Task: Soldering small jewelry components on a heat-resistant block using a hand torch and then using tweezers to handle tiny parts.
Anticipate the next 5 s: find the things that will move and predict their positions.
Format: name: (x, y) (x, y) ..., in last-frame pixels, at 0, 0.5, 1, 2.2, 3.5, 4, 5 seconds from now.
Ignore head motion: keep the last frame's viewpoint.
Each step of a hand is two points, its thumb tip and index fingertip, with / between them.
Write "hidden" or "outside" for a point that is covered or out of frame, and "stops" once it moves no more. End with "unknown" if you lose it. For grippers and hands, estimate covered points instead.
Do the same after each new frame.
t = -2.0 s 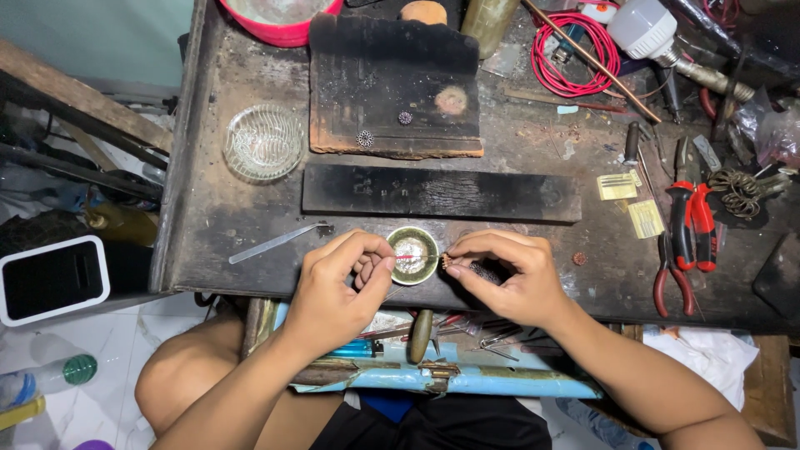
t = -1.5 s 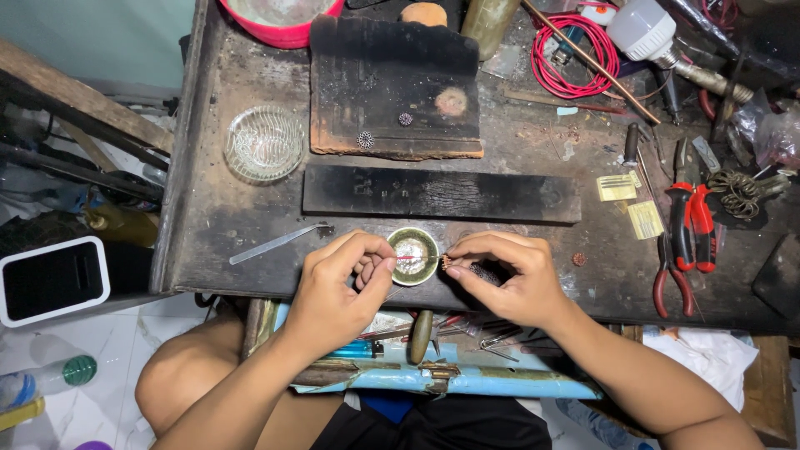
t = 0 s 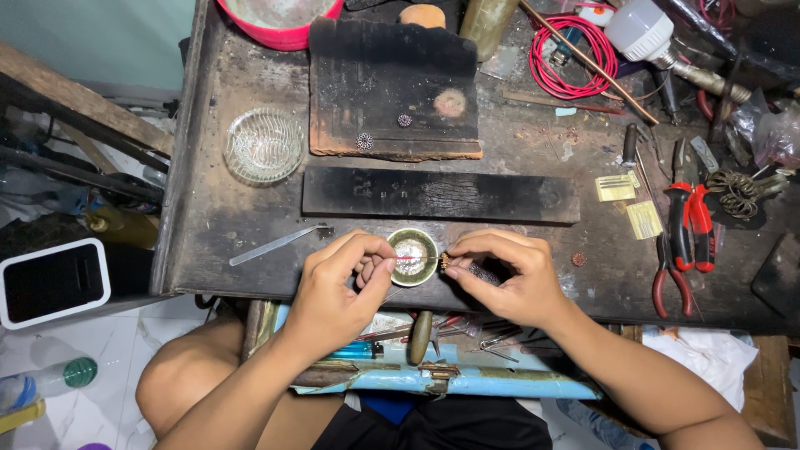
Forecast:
left hand: (390, 260)/(393, 259) (390, 260)/(393, 259) (383, 256)/(386, 257) (373, 259)/(376, 261) (388, 256)/(392, 257) stops

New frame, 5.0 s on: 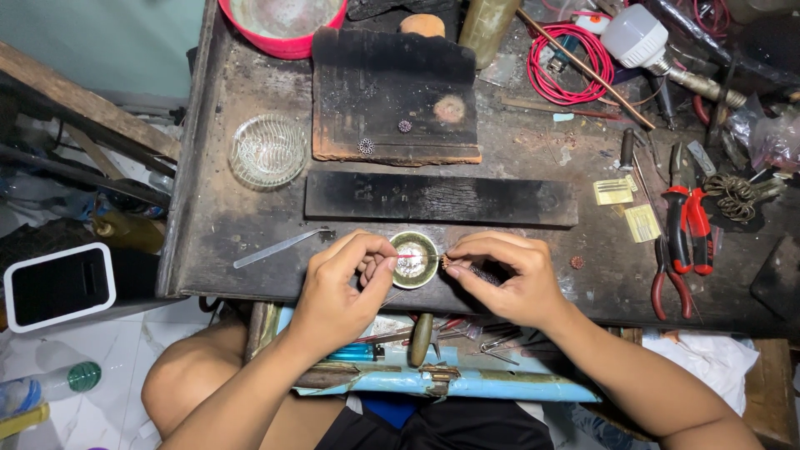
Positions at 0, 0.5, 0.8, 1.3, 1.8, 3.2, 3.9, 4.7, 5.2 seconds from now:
left hand: (390, 256)/(394, 258) (371, 255)/(376, 259) (373, 258)/(376, 261) (376, 263)/(378, 264) (375, 262)/(380, 264) (391, 256)/(395, 257) (391, 257)/(395, 258) (391, 257)/(395, 258) (370, 254)/(376, 259)

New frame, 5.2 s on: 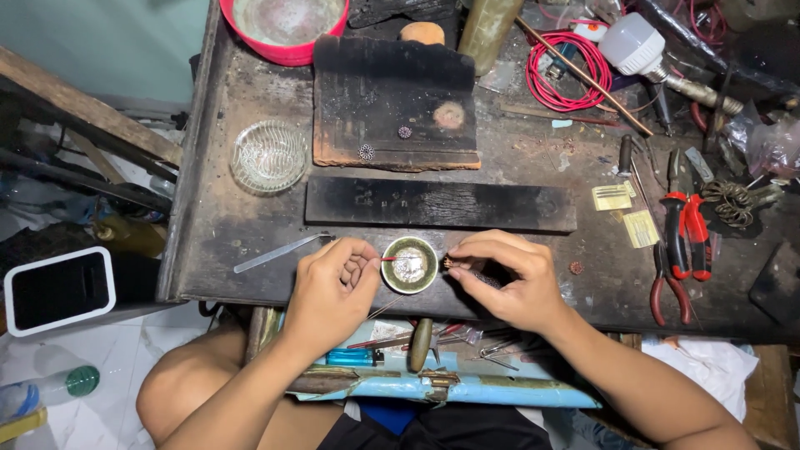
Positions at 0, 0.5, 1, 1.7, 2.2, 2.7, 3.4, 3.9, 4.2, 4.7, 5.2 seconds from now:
thin red-handled needle pick: (390, 259) (389, 260) (389, 265) (392, 267) (392, 267) (390, 267) (390, 261) (379, 262) (377, 259) (400, 233) (403, 231)
left hand: (369, 259)/(375, 264) (372, 261)/(376, 264) (373, 267)/(378, 270) (376, 271)/(379, 272) (374, 269)/(379, 271) (372, 269)/(376, 271) (374, 263)/(377, 265) (365, 267)/(368, 264) (369, 269)/(363, 276) (398, 281)/(403, 256) (415, 289)/(410, 241)

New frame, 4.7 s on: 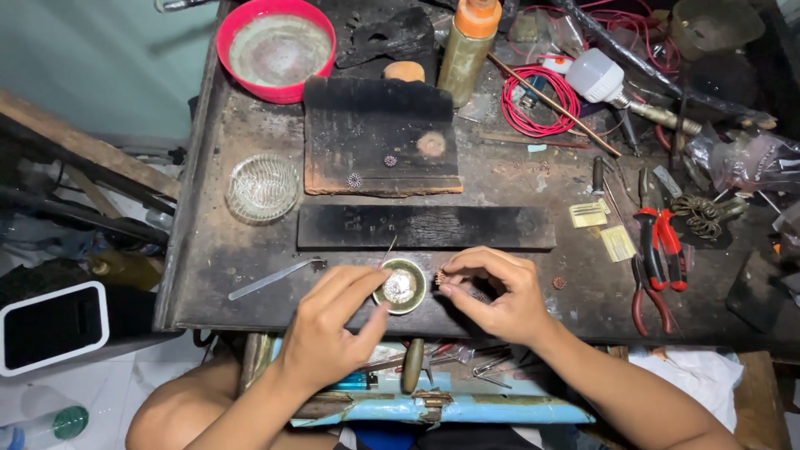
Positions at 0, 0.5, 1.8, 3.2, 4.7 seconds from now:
thin red-handled needle pick: (386, 256) (389, 254) (387, 262) (379, 284) (379, 284)
left hand: (386, 303)/(389, 277) (403, 310)/(396, 263) (370, 292)/(384, 277) (369, 287)/(373, 287) (368, 284)/(372, 287)

